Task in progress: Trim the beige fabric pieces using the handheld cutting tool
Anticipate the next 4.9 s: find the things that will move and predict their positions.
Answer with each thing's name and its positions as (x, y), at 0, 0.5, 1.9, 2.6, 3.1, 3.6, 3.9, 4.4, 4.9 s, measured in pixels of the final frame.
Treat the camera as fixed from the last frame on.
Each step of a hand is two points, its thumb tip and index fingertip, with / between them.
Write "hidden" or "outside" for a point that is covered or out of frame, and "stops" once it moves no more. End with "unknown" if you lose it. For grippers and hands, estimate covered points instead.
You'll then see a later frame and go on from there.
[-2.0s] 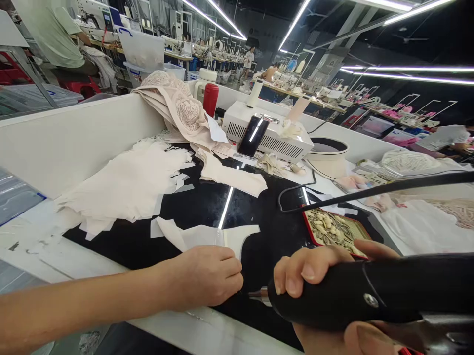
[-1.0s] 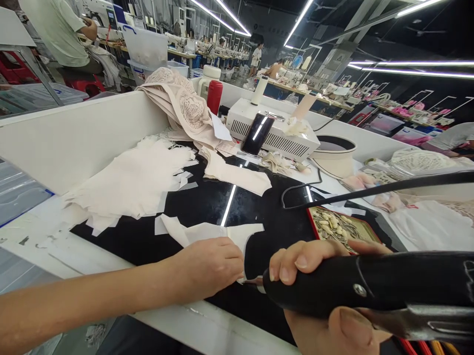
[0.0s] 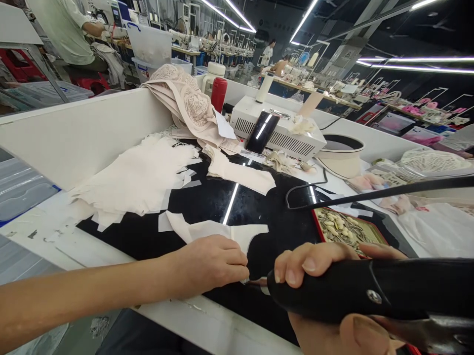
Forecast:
black handheld cutting tool: (385, 295) (386, 294) (394, 281) (386, 279) (384, 276) (444, 258) (435, 245) (432, 244) (428, 246)
beige fabric piece: (218, 234) (218, 235) (213, 236) (213, 236) (213, 236) (211, 255) (195, 239) (188, 238) (190, 240)
left hand: (240, 269)/(243, 280) (238, 272)/(242, 280) (233, 271)/(241, 271) (233, 272)/(243, 272) (235, 272)/(246, 272) (218, 308)/(237, 310) (248, 269)/(259, 274) (247, 269)/(257, 264) (254, 265)/(256, 263)
right hand: (357, 307)/(366, 247) (363, 311)/(378, 253) (351, 287)/(368, 243) (335, 274)/(353, 240) (329, 272)/(350, 238) (388, 242)/(407, 224) (365, 235)/(388, 219) (362, 237)/(381, 217) (367, 238)/(385, 220)

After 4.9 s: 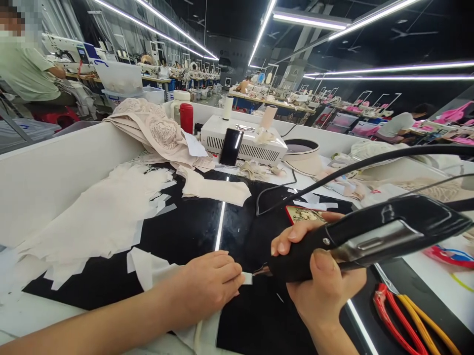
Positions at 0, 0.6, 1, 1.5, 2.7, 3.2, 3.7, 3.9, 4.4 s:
black handheld cutting tool: (355, 240) (351, 238) (349, 236) (352, 236) (342, 236) (346, 244) (339, 246) (346, 250) (354, 256)
left hand: (240, 285)/(243, 282) (239, 285)/(236, 283) (236, 283)/(228, 283) unknown
right hand: (312, 242)/(326, 220) (308, 241)/(322, 218) (305, 242)/(319, 218) (304, 240)/(318, 219) (296, 239)/(309, 217) (299, 247)/(313, 224) (297, 245)/(310, 226) (300, 251)/(314, 229) (306, 254)/(321, 229)

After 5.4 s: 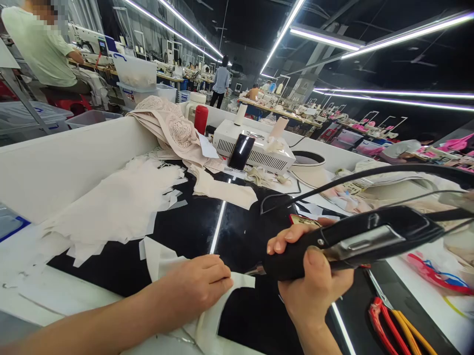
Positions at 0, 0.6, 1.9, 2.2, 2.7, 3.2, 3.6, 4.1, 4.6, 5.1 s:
black handheld cutting tool: (348, 242) (361, 254) (355, 260) (351, 265) (366, 288) (374, 308) (375, 309) (370, 301) (351, 265) (337, 249)
beige fabric piece: (178, 263) (178, 263) (177, 262) (182, 262) (188, 255) (191, 254) (197, 255) stops
left hand: (223, 280)/(232, 287) (222, 280)/(232, 287) (224, 280)/(232, 286) (216, 282)/(226, 285) (208, 275)/(219, 284) (207, 280)/(225, 280) (231, 337)/(237, 291) outside/(243, 300) outside/(242, 300) outside/(244, 303)
right hand: (301, 237)/(317, 221) (315, 251)/(326, 229) (309, 253)/(323, 236) (306, 262)/(322, 242) (311, 282)/(331, 257) (322, 300)/(337, 267) (326, 307)/(341, 270) (334, 302)/(344, 264) (307, 264)/(322, 243) (292, 246)/(309, 229)

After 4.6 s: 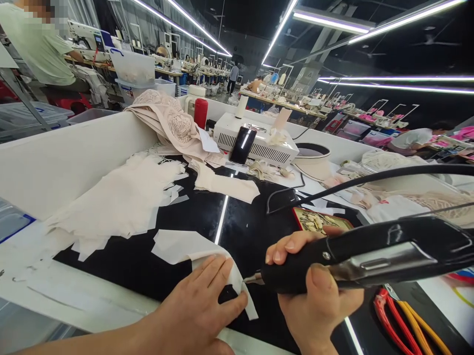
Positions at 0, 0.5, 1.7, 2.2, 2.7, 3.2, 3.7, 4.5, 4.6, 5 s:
black handheld cutting tool: (357, 256) (342, 240) (317, 220) (328, 224) (378, 255) (431, 294) (420, 303) (406, 301) (404, 301) (398, 283)
beige fabric piece: (202, 249) (202, 250) (204, 249) (215, 261) (207, 257) (208, 263) stops
left hand: outside/(245, 292) outside/(247, 295) (232, 342)/(246, 294) (188, 267)/(216, 271) (225, 286)/(228, 281) (217, 280)/(232, 292) (246, 305)/(250, 313) (248, 314)/(254, 300) (247, 314)/(254, 301) (243, 318)/(251, 300)
right hand: (310, 256)/(327, 234) (295, 238)/(313, 221) (279, 221)/(295, 206) (293, 223)/(307, 208) (334, 248)/(343, 238) (372, 290)/(373, 255) (355, 301)/(362, 262) (361, 304)/(366, 262) (362, 307)/(367, 262) (361, 284)/(368, 252)

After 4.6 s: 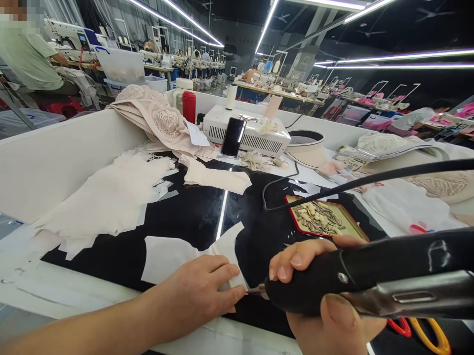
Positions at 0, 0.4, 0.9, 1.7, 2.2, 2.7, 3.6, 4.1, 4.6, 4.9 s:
black handheld cutting tool: (369, 276) (374, 260) (362, 250) (359, 240) (359, 247) (363, 281) (355, 277) (357, 277) (362, 278) (368, 274)
beige fabric piece: (197, 255) (198, 254) (197, 255) (197, 262) (207, 268) (205, 280) (198, 283) stops
left hand: (238, 301)/(245, 288) (235, 306)/(242, 287) (239, 311)/(243, 289) (241, 317)/(241, 284) (228, 286)/(231, 261) (226, 302)/(229, 269) (219, 283)/(226, 267) (218, 309)/(235, 284) (223, 312)/(240, 286) (222, 311)/(238, 286)
right hand: (328, 285)/(339, 242) (328, 262)/(341, 232) (310, 248)/(325, 221) (295, 235)/(315, 211) (300, 247)/(316, 214) (315, 277)/(323, 231) (310, 272)/(320, 235) (308, 269)/(318, 234) (307, 271)/(319, 233) (312, 269)/(323, 231)

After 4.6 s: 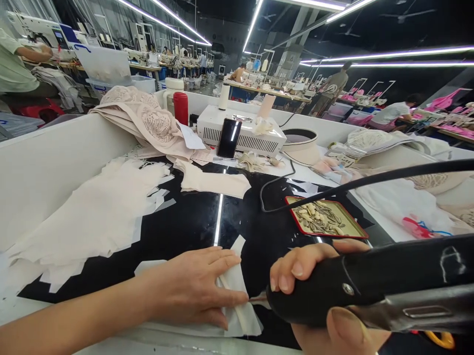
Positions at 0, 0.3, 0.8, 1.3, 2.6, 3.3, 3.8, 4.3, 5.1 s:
black handheld cutting tool: (374, 284) (380, 280) (361, 262) (349, 247) (333, 218) (441, 263) hidden hidden hidden
beige fabric piece: (209, 301) (207, 300) (208, 301) (208, 303) (209, 300) (200, 292) (198, 302) outside outside
left hand: (233, 331)/(248, 299) (232, 330)/(246, 300) (237, 334)/(246, 300) (241, 332)/(249, 300) (241, 329)/(250, 295) (223, 261)/(227, 265) (209, 265)/(213, 273) (246, 346)/(256, 347) outside/(208, 334)
right hand: (336, 300)/(339, 249) (342, 298)/(344, 247) (315, 262)/(332, 232) (306, 244)/(322, 218) (283, 218)/(302, 200) unknown

